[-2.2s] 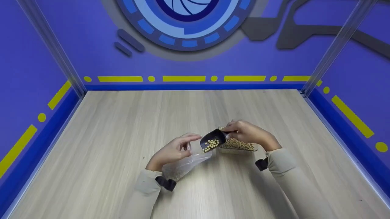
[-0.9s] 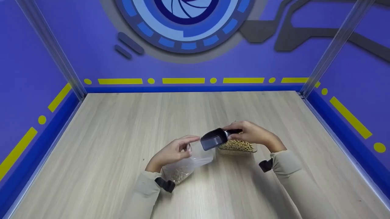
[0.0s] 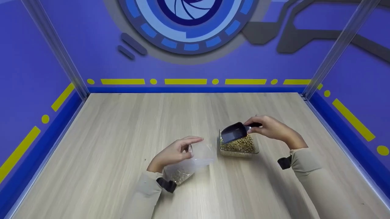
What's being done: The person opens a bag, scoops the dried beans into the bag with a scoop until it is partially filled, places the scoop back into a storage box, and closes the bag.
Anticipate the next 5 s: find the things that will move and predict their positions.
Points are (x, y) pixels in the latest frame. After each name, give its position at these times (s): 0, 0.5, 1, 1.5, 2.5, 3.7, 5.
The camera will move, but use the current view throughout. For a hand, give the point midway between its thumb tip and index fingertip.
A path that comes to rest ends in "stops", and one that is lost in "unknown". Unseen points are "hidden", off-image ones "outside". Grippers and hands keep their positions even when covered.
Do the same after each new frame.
black plastic scoop: (235, 132) (244, 132) (251, 130) (253, 131) (250, 134) (247, 137) (245, 138)
right hand: (248, 131) (255, 130) (261, 129) (261, 129) (258, 133) (255, 136) (253, 138)

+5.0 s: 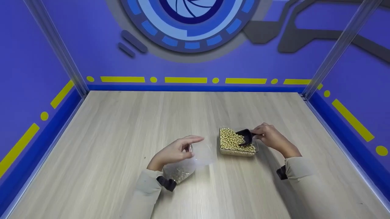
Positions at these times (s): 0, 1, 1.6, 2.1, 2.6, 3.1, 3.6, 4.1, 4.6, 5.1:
right hand: (253, 137) (251, 136) (249, 137) (246, 139) (245, 139) (246, 138) stops

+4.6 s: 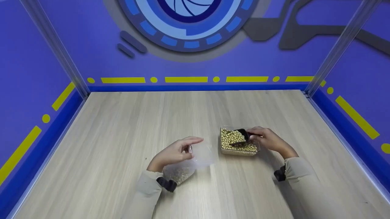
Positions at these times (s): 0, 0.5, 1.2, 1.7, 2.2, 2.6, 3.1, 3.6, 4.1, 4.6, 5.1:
black plastic scoop: (239, 136) (239, 136) (239, 134) (240, 132) (239, 130) (240, 128) (235, 129) (229, 131) (222, 135) (216, 139) (213, 141)
right hand: (249, 136) (250, 135) (251, 134) (252, 133) (252, 132) (252, 130) (248, 130) (242, 132) (234, 135) (228, 138) (225, 139)

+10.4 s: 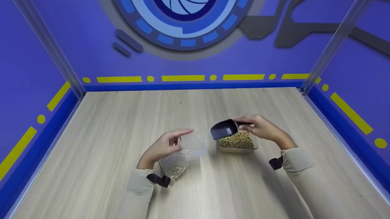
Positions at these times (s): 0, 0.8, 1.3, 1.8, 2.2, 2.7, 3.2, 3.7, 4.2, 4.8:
black plastic scoop: (225, 129) (245, 132) (252, 133) (255, 132) (256, 131) (251, 134) (250, 135) (248, 135) (246, 135) (245, 136)
right hand: (238, 127) (256, 130) (261, 130) (266, 131) (264, 130) (259, 132) (257, 134) (255, 134) stops

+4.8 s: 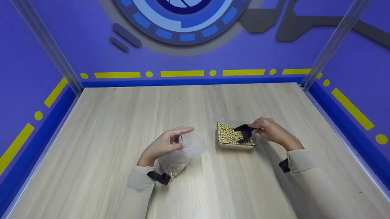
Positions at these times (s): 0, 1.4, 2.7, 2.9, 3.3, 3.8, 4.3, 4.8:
black plastic scoop: (244, 132) (237, 133) stops
right hand: (252, 131) (243, 134) (243, 132) stops

